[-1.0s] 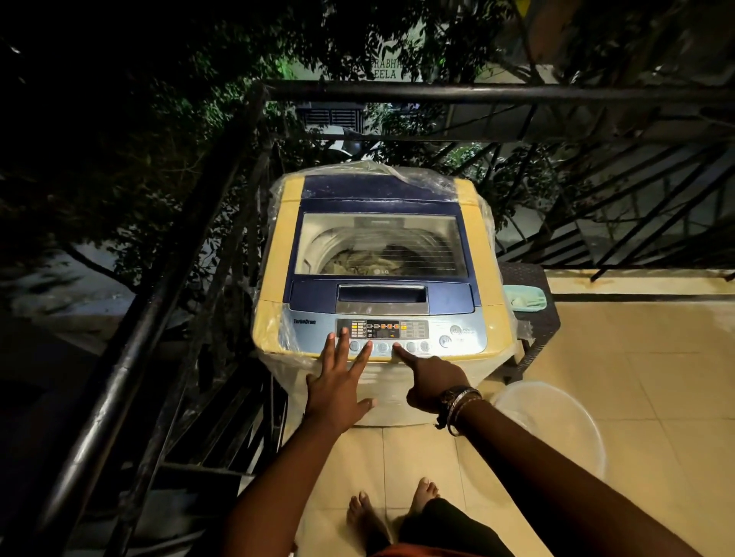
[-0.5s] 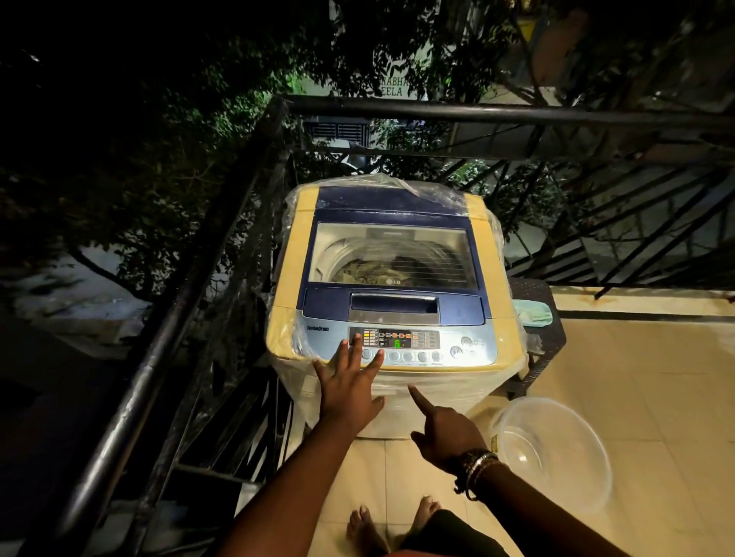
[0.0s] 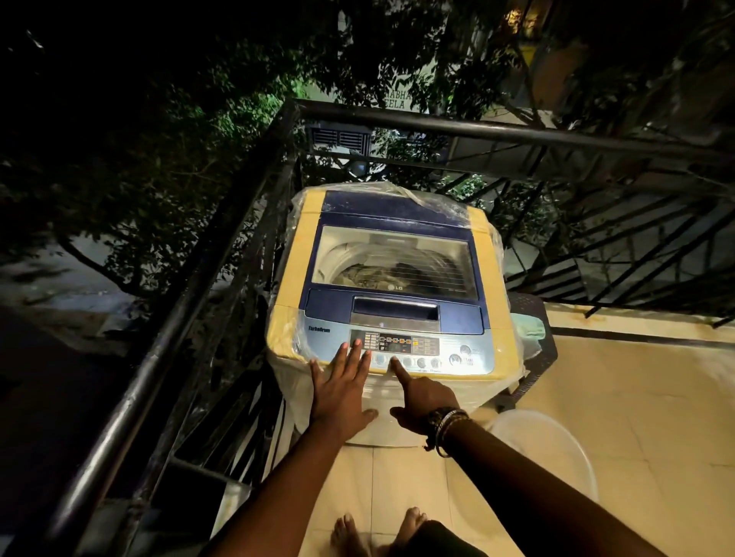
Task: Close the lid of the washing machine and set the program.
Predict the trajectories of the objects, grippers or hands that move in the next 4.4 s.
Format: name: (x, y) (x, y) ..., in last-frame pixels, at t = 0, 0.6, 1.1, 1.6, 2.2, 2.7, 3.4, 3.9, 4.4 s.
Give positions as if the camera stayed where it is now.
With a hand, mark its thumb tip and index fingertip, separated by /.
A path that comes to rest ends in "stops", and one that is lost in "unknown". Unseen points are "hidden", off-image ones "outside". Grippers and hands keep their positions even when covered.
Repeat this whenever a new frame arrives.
left hand: (379, 408)/(367, 348) (375, 405)/(363, 346) (373, 407)/(362, 348) (376, 389)/(365, 346) (372, 391)/(366, 349) (373, 417)/(360, 358) (377, 415)/(363, 358) (366, 415)/(366, 360) (375, 395)/(368, 354)
right hand: (392, 405)/(395, 352) (415, 397)/(391, 353) (426, 408)/(420, 358) (441, 410)/(443, 358) (446, 402)/(455, 352) (451, 402)/(458, 353) (471, 383)/(467, 382) (464, 397)/(455, 353) (451, 394)/(454, 350)

